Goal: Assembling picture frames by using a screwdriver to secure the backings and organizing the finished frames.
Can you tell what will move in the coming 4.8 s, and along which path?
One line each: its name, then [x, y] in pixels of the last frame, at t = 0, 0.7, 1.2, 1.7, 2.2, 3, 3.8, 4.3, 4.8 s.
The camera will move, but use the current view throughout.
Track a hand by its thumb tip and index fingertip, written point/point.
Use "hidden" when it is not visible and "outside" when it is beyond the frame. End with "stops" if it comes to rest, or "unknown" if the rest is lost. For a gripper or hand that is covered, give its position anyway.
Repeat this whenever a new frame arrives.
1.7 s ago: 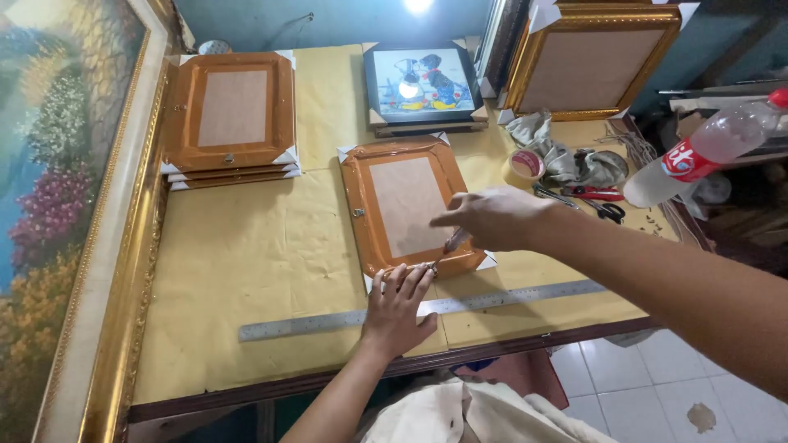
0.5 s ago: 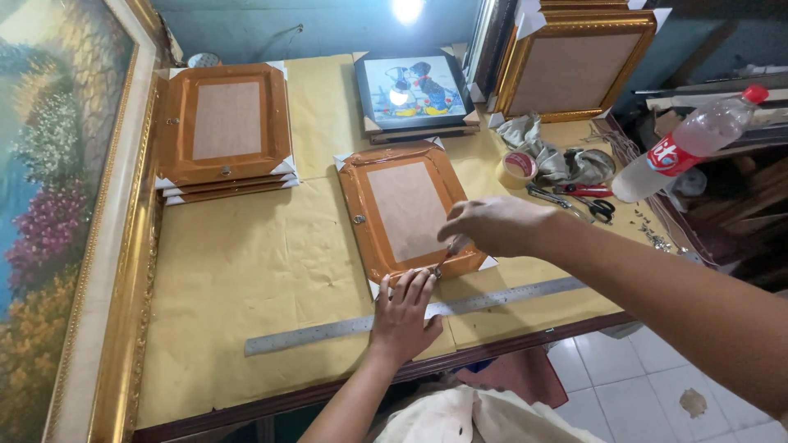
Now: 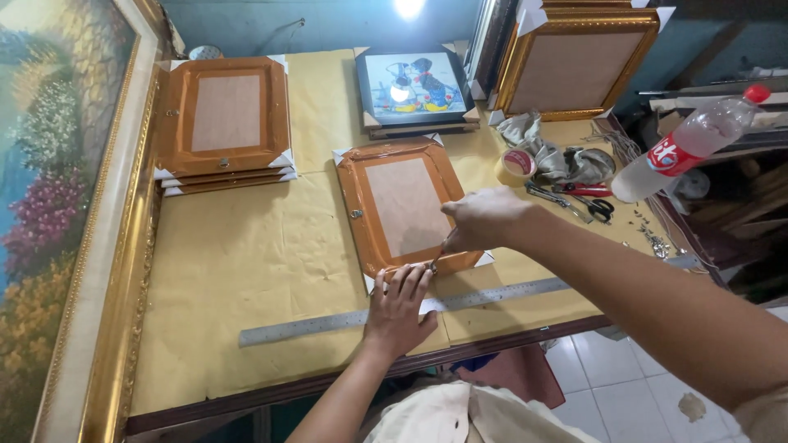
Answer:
screwdriver with red and gray handle: [448, 242] [462, 248] [464, 241] [447, 247] [448, 249] [455, 241] [449, 247] [446, 250] [477, 242]
left hand: [430, 313]/[430, 271] [433, 314]/[431, 270] [433, 314]/[431, 271] [434, 314]/[432, 271] [433, 314]/[432, 271] [434, 313]/[432, 271] [434, 312]/[433, 268] [435, 313]/[433, 267] [443, 301]/[433, 271]
right hand: [439, 249]/[447, 220] [479, 243]/[455, 249] [483, 249]/[450, 223] [446, 237]/[463, 230] [460, 238]/[460, 241] [480, 248]/[438, 219] [455, 232]/[460, 242] [469, 240]/[449, 252] [498, 217]/[496, 239]

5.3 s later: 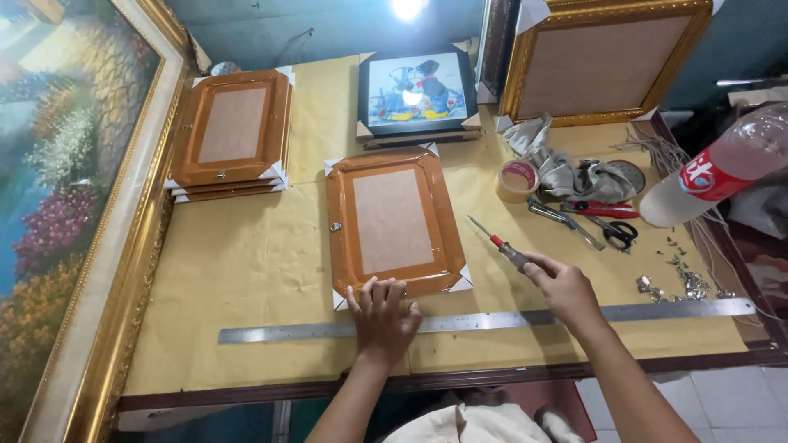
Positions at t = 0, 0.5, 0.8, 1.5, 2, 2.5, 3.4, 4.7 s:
gold picture frame with brown taped back: [392, 221] [392, 221] [390, 220] [390, 223] [390, 223] [387, 225] [345, 248] [236, 129]
screwdriver with red and gray handle: [508, 252] [513, 249] [509, 251] [508, 244] [509, 243] [523, 241] stops
left hand: [408, 307]/[402, 291] [425, 305]/[405, 270] [423, 306]/[406, 270] [421, 306]/[406, 271] [420, 308]/[404, 272] [391, 291]/[380, 267] [263, 287]/[257, 278] [177, 154]/[141, 144]
right hand: [528, 266]/[523, 260] [539, 268]/[541, 250] [539, 270]/[540, 249] [538, 251]/[539, 247] [535, 252]/[537, 246] [450, 267]/[458, 252] [367, 271]/[391, 269] [255, 135]/[257, 153]

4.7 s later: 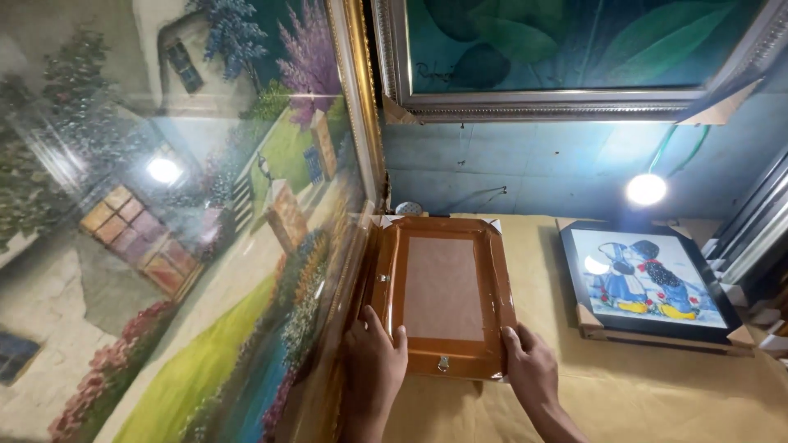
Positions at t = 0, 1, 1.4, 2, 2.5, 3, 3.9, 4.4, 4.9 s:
gold picture frame with brown taped back: [442, 293] [426, 282] stops
left hand: [400, 327]/[365, 309] [406, 336]/[391, 309] outside/[370, 426] outside outside outside outside outside outside
right hand: [509, 329]/[505, 349] [487, 328]/[495, 316] [579, 430]/[575, 407] outside outside outside outside outside outside

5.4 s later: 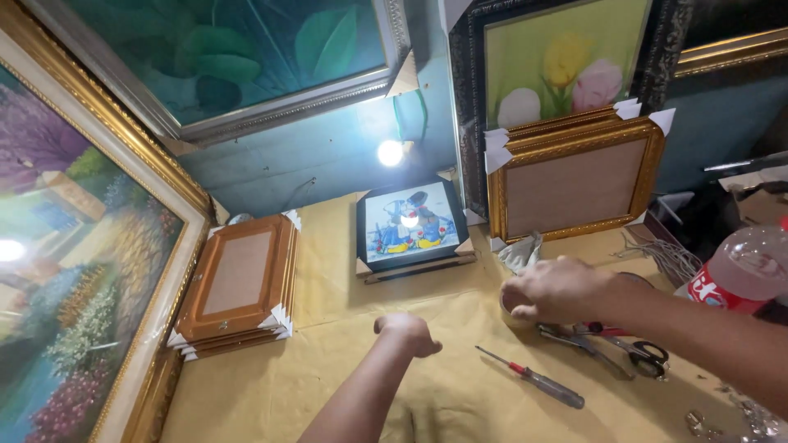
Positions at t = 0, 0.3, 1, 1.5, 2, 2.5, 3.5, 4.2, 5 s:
gold picture frame with brown taped back: [574, 186] [574, 186] [564, 195] [565, 196] [565, 197] [584, 210] [439, 250] [377, 314] [406, 368]
left hand: [441, 342]/[417, 337] [477, 285]/[453, 268] [533, 177]/[528, 176] [534, 189]/[531, 147] [542, 203]/[534, 154] [563, 201]/[561, 201] [340, 271]/[340, 256] [282, 358]/[294, 342] outside/[371, 403]
right hand: [515, 320]/[513, 299] [522, 251]/[519, 237] [575, 197]/[574, 182] [609, 145]/[593, 127] [614, 158]/[603, 143] [643, 198]/[637, 192] [435, 257]/[441, 240] [363, 365]/[362, 346] outside/[378, 420]

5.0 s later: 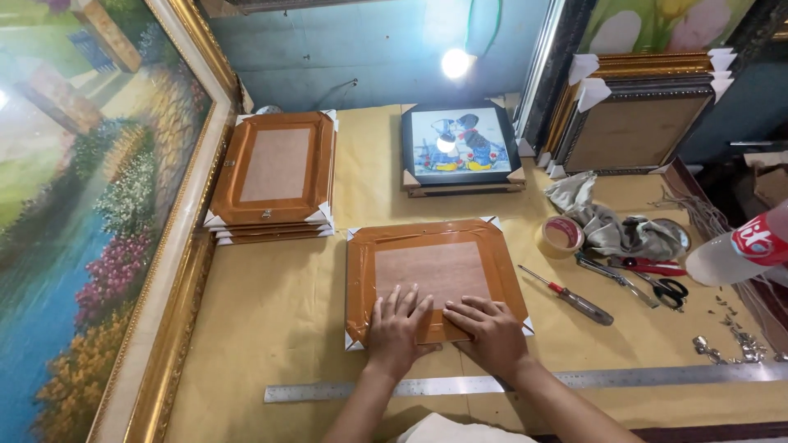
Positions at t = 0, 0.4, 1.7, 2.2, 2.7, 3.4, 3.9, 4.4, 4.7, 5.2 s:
gold picture frame with brown taped back: [431, 281] [429, 281] [428, 283] [429, 286] [424, 273] [413, 278] [428, 297] [439, 281] stops
left hand: [438, 346]/[430, 298] [437, 350]/[428, 299] [400, 334]/[404, 336] [426, 350]/[423, 344] [400, 321]/[399, 313] [383, 237]/[374, 236] [444, 252]/[435, 246] [421, 311]/[424, 281] [423, 316]/[422, 283] [430, 317]/[422, 280]
right hand: [451, 332]/[445, 310] [460, 346]/[440, 317] [419, 282]/[413, 270] [403, 248]/[397, 228] [424, 217]/[422, 208] [450, 288]/[460, 281] [444, 351]/[453, 344] [465, 342]/[472, 333] [485, 301]/[484, 290] [456, 302]/[462, 272]

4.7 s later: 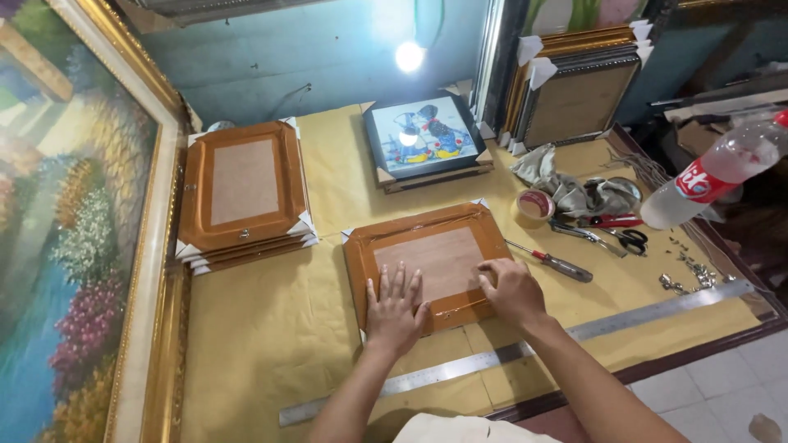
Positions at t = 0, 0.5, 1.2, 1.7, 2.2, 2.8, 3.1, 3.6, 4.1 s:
left hand: [428, 305]/[420, 273] [434, 304]/[418, 271] [434, 308]/[418, 273] [438, 316]/[413, 274] [434, 311]/[416, 276] [469, 281]/[450, 272] [619, 275]/[597, 268] [666, 270]/[667, 265] [669, 261]/[664, 257]
right hand: [482, 279]/[479, 269] [456, 285]/[454, 256] [442, 320]/[443, 265] [455, 317]/[447, 265] [465, 292]/[462, 265] [620, 256]/[608, 244] [680, 261]/[671, 246] [681, 269]/[675, 259] [689, 261]/[679, 259]

